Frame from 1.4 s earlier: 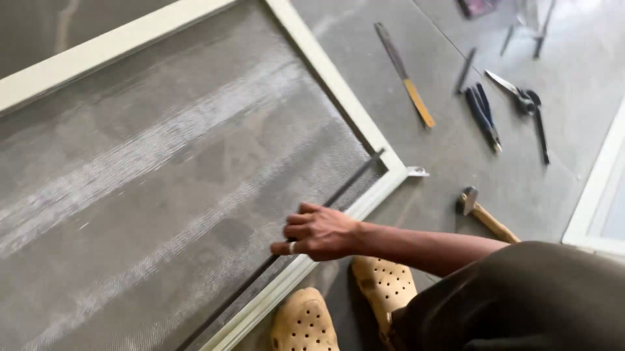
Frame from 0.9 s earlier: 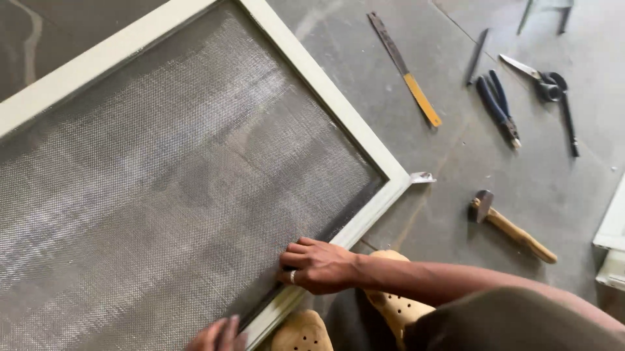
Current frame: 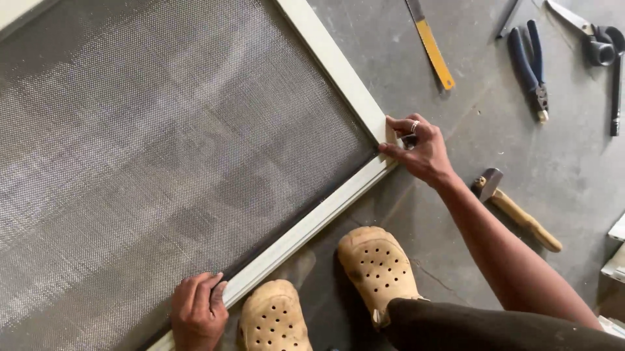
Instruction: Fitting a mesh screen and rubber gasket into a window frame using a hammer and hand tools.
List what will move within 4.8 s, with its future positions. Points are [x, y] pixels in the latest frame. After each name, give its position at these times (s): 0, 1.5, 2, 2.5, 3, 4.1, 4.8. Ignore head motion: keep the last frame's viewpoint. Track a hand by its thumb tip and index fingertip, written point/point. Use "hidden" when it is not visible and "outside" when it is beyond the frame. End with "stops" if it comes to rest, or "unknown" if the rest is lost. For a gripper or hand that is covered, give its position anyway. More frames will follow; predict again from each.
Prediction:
long black rubber gasket strip: [207, 288] [206, 299] [212, 280] [208, 284] [201, 263] [168, 282] [168, 282]
left hand: [224, 278]/[219, 273] [230, 266]/[231, 262] [227, 278]/[223, 273] [228, 278]/[224, 273] [213, 261]/[206, 254] [313, 217]/[297, 210] [308, 243]/[293, 224]

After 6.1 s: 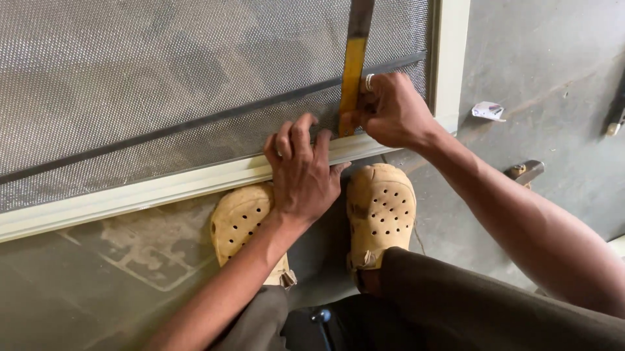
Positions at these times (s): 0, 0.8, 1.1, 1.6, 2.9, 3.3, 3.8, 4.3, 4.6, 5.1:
yellow and grey hacksaw blade: [358, 29] [406, 41] [456, 28] [460, 6] [436, 31] [474, 24] [486, 7] [367, 33] [396, 25] [369, 46]
left hand: [348, 164]/[325, 135] [348, 161]/[328, 135] [356, 166]/[334, 128] [383, 159]/[369, 121] [404, 151]/[382, 131] [403, 151]/[382, 128] [403, 153]/[385, 128] [401, 151]/[381, 125] stops
right hand: [351, 115]/[347, 109] [378, 118]/[369, 115] [387, 107]/[382, 101] [417, 95]/[419, 83] [424, 105]/[419, 105] [423, 95]/[412, 91] [433, 94]/[431, 87] [418, 101]/[434, 95] [423, 103]/[434, 103] [422, 99]/[426, 99]

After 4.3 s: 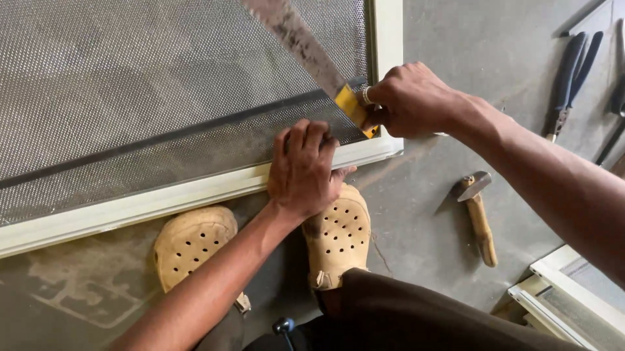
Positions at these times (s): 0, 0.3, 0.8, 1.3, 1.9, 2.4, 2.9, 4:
long black rubber gasket strip: [137, 144] [137, 144] [137, 144] [137, 144] [137, 144] [137, 144] [137, 144] [123, 163]
yellow and grey hacksaw blade: [311, 57] [338, 50] [314, 70] [272, 112] [275, 98] [286, 137] [346, 100] [480, 11]
left hand: [352, 170]/[332, 145] [354, 170]/[331, 145] [350, 171]/[331, 146] [348, 172]/[330, 140] [348, 175]/[331, 148] [350, 174]/[336, 140] [350, 173]/[325, 146] [136, 160]/[127, 157]
right hand: [368, 120]/[382, 114] [373, 122]/[384, 121] [372, 117]/[375, 118] [363, 124]/[369, 122] [363, 118]/[368, 118] [367, 128]/[373, 130] [366, 128]/[359, 124] [444, 98]/[439, 82]

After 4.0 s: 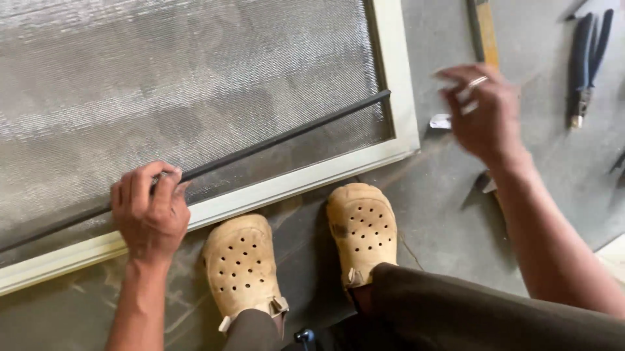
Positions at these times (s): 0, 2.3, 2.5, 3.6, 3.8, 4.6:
long black rubber gasket strip: [171, 181] [156, 214] [162, 214] [147, 210] [150, 209] [157, 204]
left hand: [182, 176]/[175, 173] [149, 211]/[161, 204] [144, 221]/[156, 207] [135, 220]/[148, 210] [137, 218]/[151, 208] [160, 217]/[158, 205]

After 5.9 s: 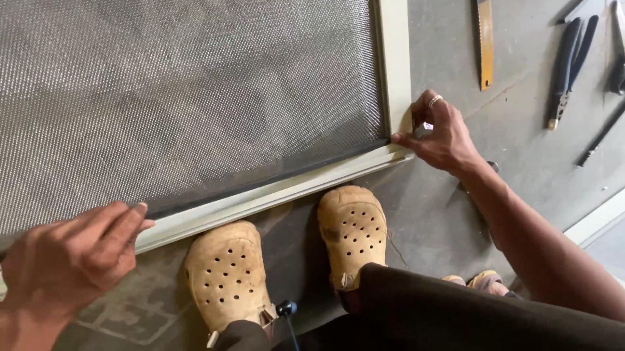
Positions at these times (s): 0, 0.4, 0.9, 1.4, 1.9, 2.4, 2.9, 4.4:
long black rubber gasket strip: [146, 215] [146, 195] [161, 201] [163, 210] [163, 197] [167, 207] [154, 213] [96, 226]
left hand: [138, 232]/[135, 215] [135, 206]/[136, 191] [144, 209]/[153, 196] [162, 212]/[161, 207] [159, 194]/[155, 196] [167, 205]/[171, 200] [148, 223]/[142, 211] [36, 237]/[38, 230]
right hand: [392, 139]/[413, 118] [394, 139]/[415, 119] [395, 138]/[415, 116] [380, 174]/[375, 141] [344, 197]/[337, 162] [339, 201]/[340, 148] [382, 170]/[368, 140] [377, 176]/[367, 149]

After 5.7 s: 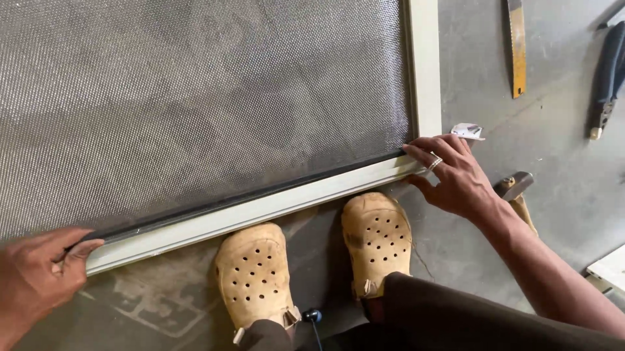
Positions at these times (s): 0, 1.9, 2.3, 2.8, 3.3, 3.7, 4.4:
long black rubber gasket strip: [176, 216] [129, 212] [172, 211] [173, 213] [176, 187] [195, 207] [189, 208]
left hand: [96, 239]/[97, 234] [348, 162]/[339, 161] [341, 187]/[344, 164] [299, 181]/[290, 153] [294, 169]/[291, 157] [297, 177]/[298, 168] [295, 177]/[306, 173]

